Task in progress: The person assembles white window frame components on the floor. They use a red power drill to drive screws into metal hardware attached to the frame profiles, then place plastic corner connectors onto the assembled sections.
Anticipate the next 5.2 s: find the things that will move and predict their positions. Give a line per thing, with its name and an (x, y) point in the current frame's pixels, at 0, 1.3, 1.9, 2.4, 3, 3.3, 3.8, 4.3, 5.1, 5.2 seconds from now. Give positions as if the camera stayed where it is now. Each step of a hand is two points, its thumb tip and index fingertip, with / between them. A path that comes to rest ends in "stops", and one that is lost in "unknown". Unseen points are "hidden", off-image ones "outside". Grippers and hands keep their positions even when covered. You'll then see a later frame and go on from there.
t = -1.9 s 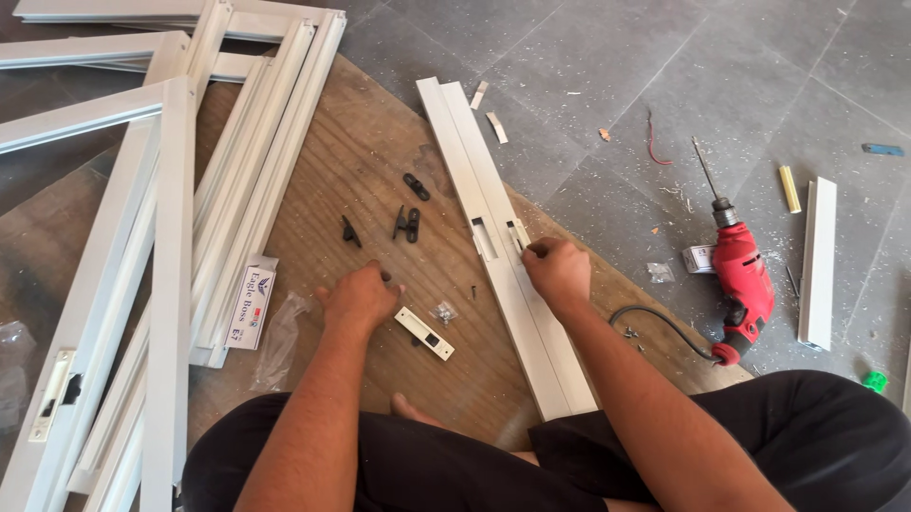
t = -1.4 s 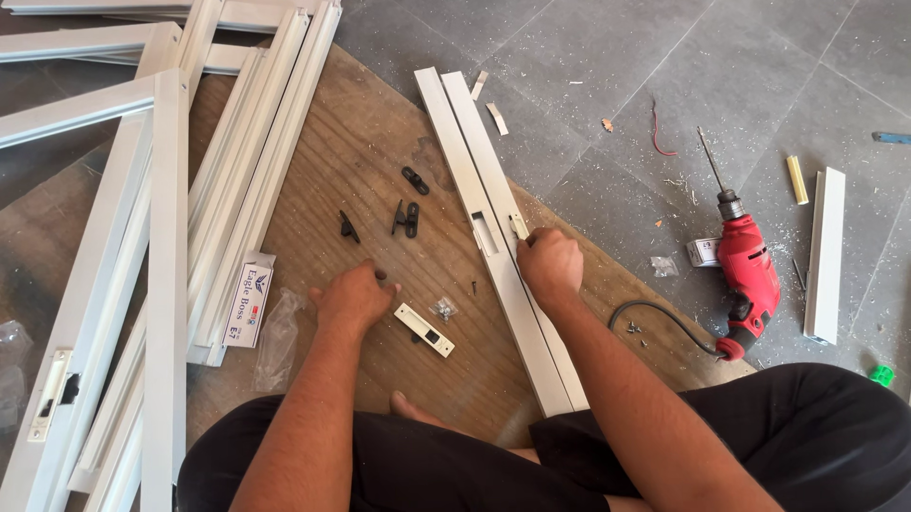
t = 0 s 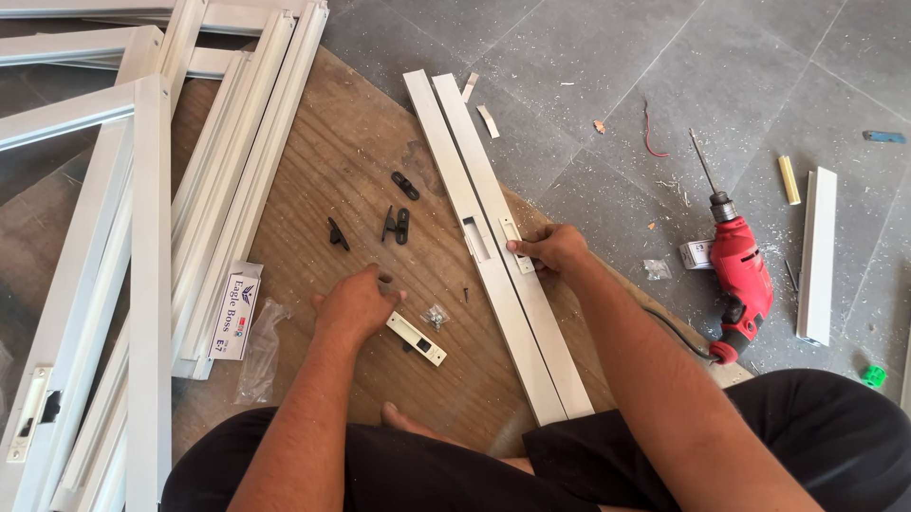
white frame profile with slot: (483, 247) (483, 247) (483, 247) (477, 244) (483, 262) (501, 273) (499, 274) (499, 277) (489, 284) (489, 284)
white frame profile with slot: (512, 246) (508, 245) (508, 245) (502, 240) (507, 263) (530, 275) (527, 271) (529, 273) (515, 281) (515, 281)
cream sliding window latch: (517, 245) hidden (523, 266) (523, 266) (523, 266) (523, 266) (548, 304) (548, 305) (536, 317) (536, 317)
cream sliding window latch: (416, 338) (474, 236) (477, 240) (477, 240) (477, 240) (477, 240) (498, 301) (495, 309) hidden hidden
left hand: (401, 297)/(383, 282) (402, 277)/(386, 268) (403, 278)/(388, 269) (400, 281)/(386, 273) (400, 298)/(384, 287) (406, 316)/(388, 302) (536, 338)/(499, 284) (537, 338)/(505, 285) (547, 341)/(522, 292) (542, 343)/(520, 294)
right hand: (510, 248)/(527, 251) (484, 246)/(490, 242) (479, 204)/(498, 207) (435, 224)/(470, 174) (491, 314)/(539, 281) (510, 364)/(570, 313) (560, 338)/(552, 295) (559, 333)/(552, 296) (550, 271)/(547, 259) (550, 271)/(546, 260)

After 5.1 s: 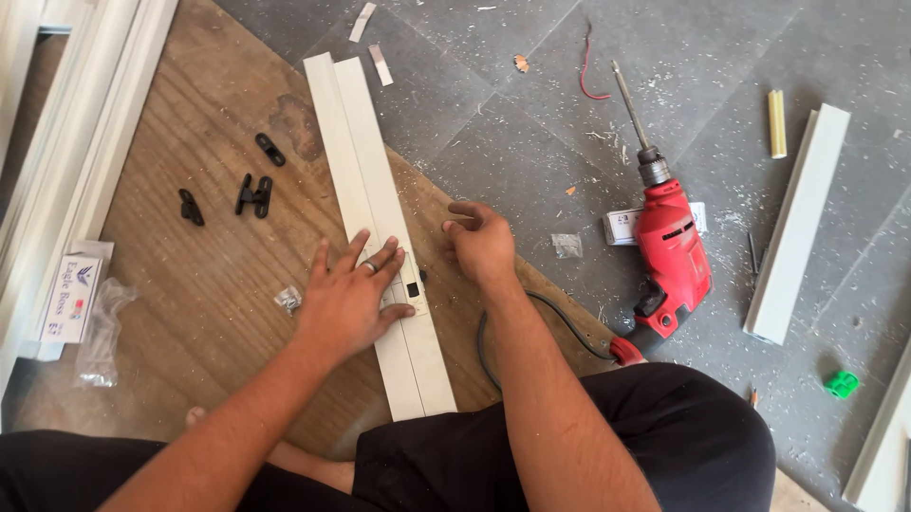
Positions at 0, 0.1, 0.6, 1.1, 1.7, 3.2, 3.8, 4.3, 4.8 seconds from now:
cream sliding window latch: hidden hidden hidden hidden (369, 289) (384, 271) (381, 276) (381, 276) (376, 267)
left hand: (415, 313)/(399, 251) (411, 314)/(397, 252) (409, 316)/(400, 252) (399, 295)/(390, 260) (365, 291)/(337, 235) (266, 241)/(262, 226) (344, 284)/(347, 290) (376, 302)/(374, 311) (383, 309)/(374, 284)
right hand: (447, 223)/(451, 206) (444, 224)/(448, 208) (447, 221)/(451, 206) (463, 227)/(467, 213) (453, 220)/(457, 204) (376, 314)/(364, 243) (385, 319)/(357, 238) (390, 314)/(362, 243) (368, 238)/(372, 231)

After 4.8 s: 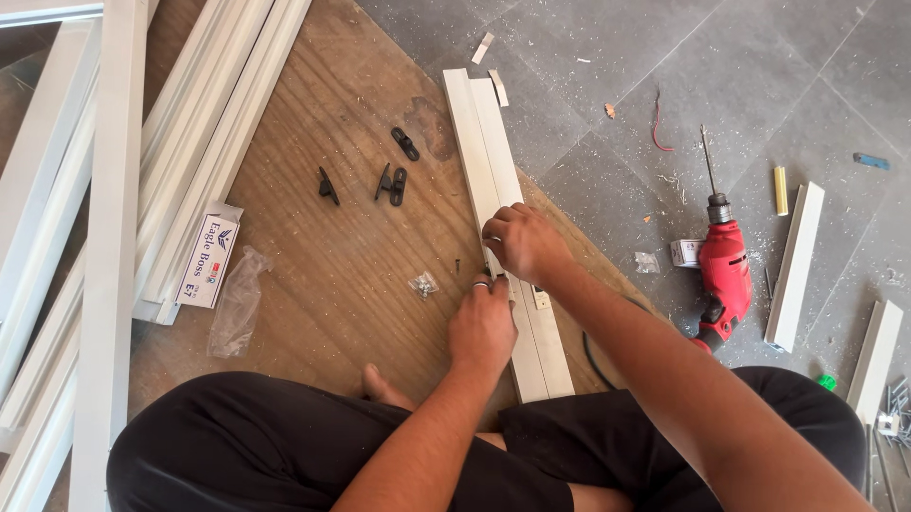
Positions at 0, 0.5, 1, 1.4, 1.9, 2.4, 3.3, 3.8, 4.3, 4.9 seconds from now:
left hand: (510, 306)/(499, 284) (514, 307)/(496, 287) (504, 292)/(495, 282) (427, 207)/(420, 207) (435, 208)/(430, 211) (438, 214)/(431, 215) (441, 219)/(432, 220) (438, 219)/(431, 219) (460, 282)/(452, 278) (482, 316)/(465, 304)
right hand: (490, 244)/(491, 239) (492, 249)/(491, 240) (496, 248)/(490, 239) (479, 209)/(479, 205) (466, 192)/(465, 175) (469, 193)/(471, 176) (465, 192)/(469, 176) (471, 191)/(477, 183) (500, 304)/(526, 273) (501, 342)/(547, 307)

